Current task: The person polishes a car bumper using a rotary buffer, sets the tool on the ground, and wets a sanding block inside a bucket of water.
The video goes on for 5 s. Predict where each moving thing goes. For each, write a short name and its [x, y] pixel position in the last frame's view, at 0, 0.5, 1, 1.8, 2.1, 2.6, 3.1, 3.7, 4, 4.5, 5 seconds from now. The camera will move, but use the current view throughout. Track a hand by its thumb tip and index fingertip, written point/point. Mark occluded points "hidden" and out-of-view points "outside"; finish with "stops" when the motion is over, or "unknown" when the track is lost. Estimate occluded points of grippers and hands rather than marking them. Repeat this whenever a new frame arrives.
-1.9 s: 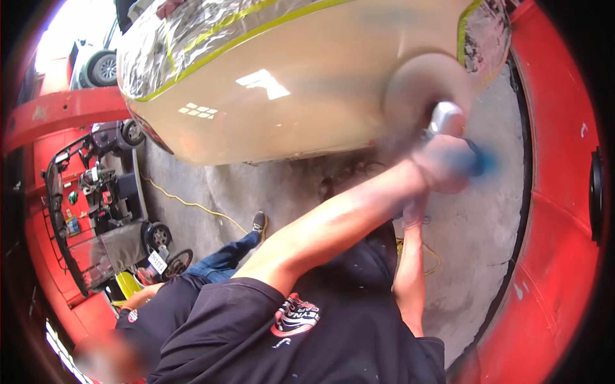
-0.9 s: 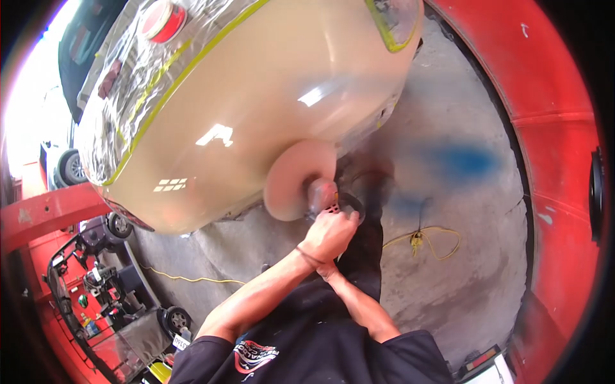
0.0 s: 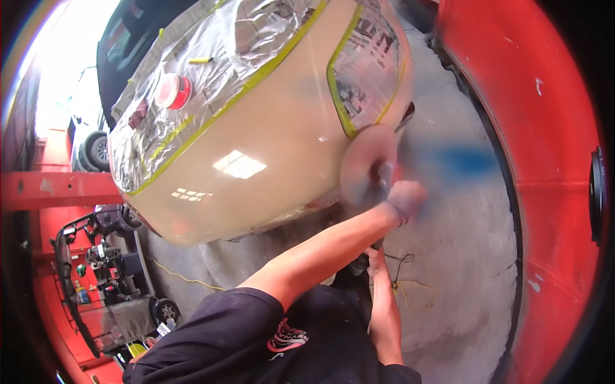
rotary buffer with white pad: [384, 179] [314, 172] [301, 119] [230, 139] [191, 194] [225, 159] [184, 174] [199, 188] [271, 153] [192, 175] [198, 208]
left hand: [411, 202]/[411, 201] [343, 193]/[342, 166] [309, 109]/[296, 84] [231, 139]/[214, 126] [181, 204]/[178, 202] [222, 165]/[206, 146] [174, 185]/[165, 166] [188, 210]/[177, 188] [261, 182]/[259, 175] [163, 187]/[170, 187] [174, 224]/[180, 224]
right hand: [358, 245]/[359, 240] [348, 254]/[352, 241] [386, 179]/[386, 164] [319, 155]/[322, 140] [259, 191]/[262, 177] [305, 204]/[307, 180] [246, 223]/[255, 206] [250, 238]/[259, 223] [300, 232]/[307, 229] [229, 232]/[237, 225] [237, 252]/[245, 239]

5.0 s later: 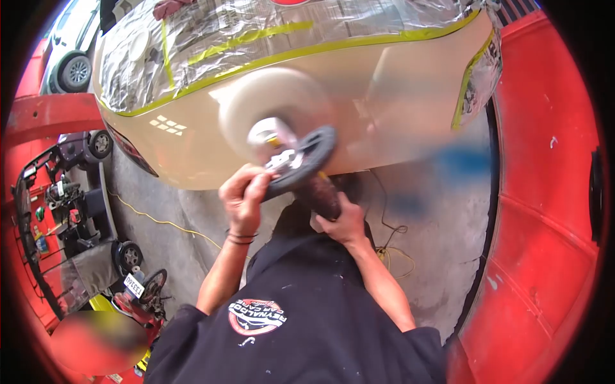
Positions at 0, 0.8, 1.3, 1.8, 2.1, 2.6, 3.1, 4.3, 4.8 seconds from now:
rotary buffer with white pad: [283, 152] [374, 147] [264, 186] [271, 168] [290, 196] [297, 158] [278, 159] [335, 129] [213, 137]
left hand: [262, 175]/[270, 175] [393, 178]/[389, 176] [240, 208]/[247, 207] [243, 191]/[251, 190] [275, 217]/[282, 216] [280, 184]/[288, 182] [259, 186]/[269, 182] [335, 158]/[337, 157] [176, 160]/[193, 160]
right hand: [318, 215]/[331, 199] [358, 212]/[362, 204] [320, 229]/[331, 217] [334, 221]/[343, 202] [350, 235]/[357, 223] [359, 212]/[369, 197] [349, 206]/[356, 190] [334, 203]/[342, 191] [268, 197]/[279, 179]

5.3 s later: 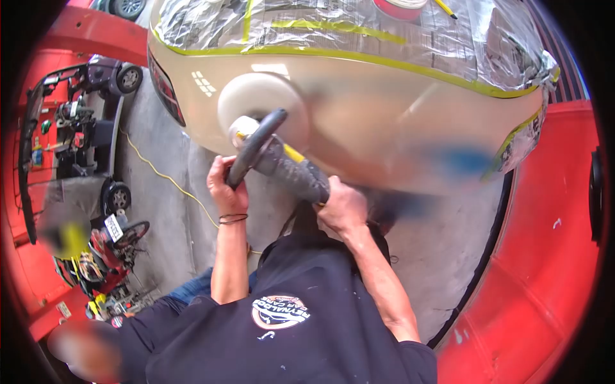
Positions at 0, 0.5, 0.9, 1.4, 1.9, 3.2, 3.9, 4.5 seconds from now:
rotary buffer with white pad: [261, 144] [425, 191] [411, 195] [341, 182] [259, 154] [506, 172] [475, 154] [489, 184]
left hand: [212, 160]/[228, 157] [430, 212]/[431, 218] [415, 221]/[414, 226] [319, 199]/[326, 208] [219, 169]/[227, 170] [538, 181]/[530, 178] [508, 161]/[500, 172] [516, 217]/[510, 214]
right hand: [322, 200]/[331, 187] [423, 245]/[431, 238] [397, 241]/[407, 227] [359, 230]/[371, 219] [302, 214]/[315, 199] [465, 231]/[468, 232] [447, 228]/[449, 215] [441, 237]/[443, 228]

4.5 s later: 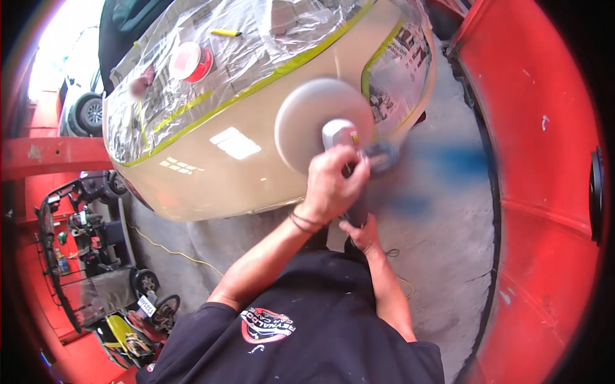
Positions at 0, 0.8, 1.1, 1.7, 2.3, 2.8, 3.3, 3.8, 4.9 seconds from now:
rotary buffer with white pad: [343, 146] [392, 186] [378, 197] [369, 201] [370, 197] [315, 198] [370, 198] [327, 204] [289, 214]
left hand: [366, 162]/[358, 163] [418, 223]/[412, 216] [405, 220]/[403, 220] [394, 216]/[393, 216] [388, 232]/[387, 232] [321, 243]/[313, 236] [361, 242]/[361, 235] [331, 246]/[323, 244] [296, 249]/[293, 246]
right hand: [342, 221]/[345, 211] [364, 248]/[359, 237] [349, 250]/[332, 243] [347, 247]/[330, 241] [341, 251]/[334, 245] [334, 242]/[343, 229] [368, 211]/[375, 200] [346, 208]/[350, 197] [326, 217]/[329, 213]

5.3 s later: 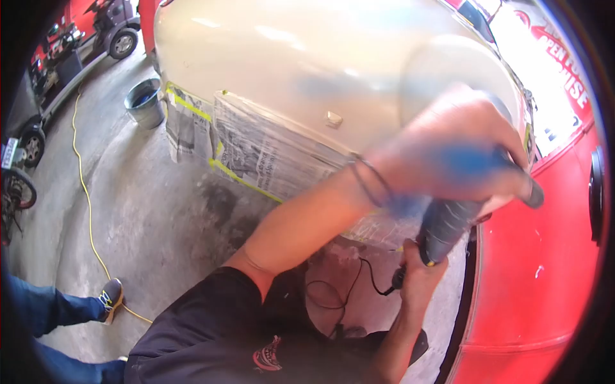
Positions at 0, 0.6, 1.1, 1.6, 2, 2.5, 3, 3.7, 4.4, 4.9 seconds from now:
rotary buffer with white pad: [466, 144] [389, 146] [498, 224] [410, 183] [462, 209] [439, 183] [453, 158] [443, 186] [335, 216] [382, 222]
left hand: [519, 194]/[516, 173] [369, 166]/[364, 152] [511, 273]/[501, 272] [421, 249]/[426, 240] [444, 260]/[446, 254] [394, 250]/[394, 244] [399, 231]/[395, 220] [419, 281]/[428, 252] [344, 272]/[345, 240] [379, 281]/[373, 239]
right hand: [409, 241]/[413, 242] [367, 246]/[392, 226] [428, 269]/[434, 268] [406, 239]/[427, 223] [416, 240]/[434, 225] [421, 232]/[439, 217] [415, 225]/[434, 212] [420, 257]/[436, 247] [349, 306]/[362, 290] [415, 321]/[426, 300]

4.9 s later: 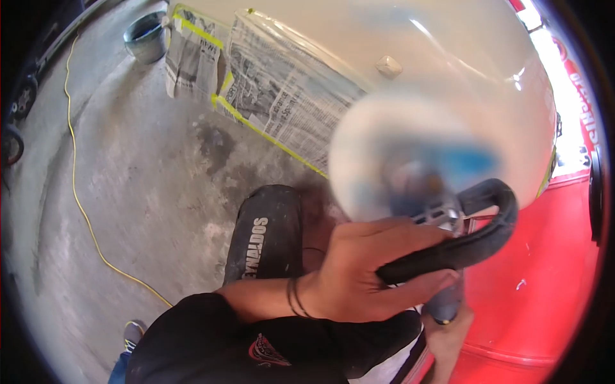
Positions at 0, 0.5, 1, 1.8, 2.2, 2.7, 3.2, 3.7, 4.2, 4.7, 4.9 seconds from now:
rotary buffer with white pad: [423, 200] [435, 191] [433, 192] [367, 195] [453, 238] [504, 187] [493, 196] [480, 251] [468, 239] [484, 236] [496, 235]
left hand: [436, 278]/[443, 226] [439, 279]/[443, 214] [436, 274]/[444, 219] [405, 259]/[397, 223] [477, 298]/[493, 278] [544, 227]/[542, 186] [522, 276]/[528, 241] [468, 299]/[470, 288] [467, 291]/[470, 279] [486, 287]/[486, 278] [490, 291]/[491, 279]
right hand: [425, 313]/[439, 292] [466, 311]/[475, 293] [457, 311]/[468, 292] [346, 286]/[366, 270] [398, 303]/[410, 293] [427, 258]/[442, 237] [395, 267]/[415, 251] [425, 285]/[443, 280] [476, 287]/[488, 275] [487, 281]/[499, 269] [487, 277]/[501, 266]

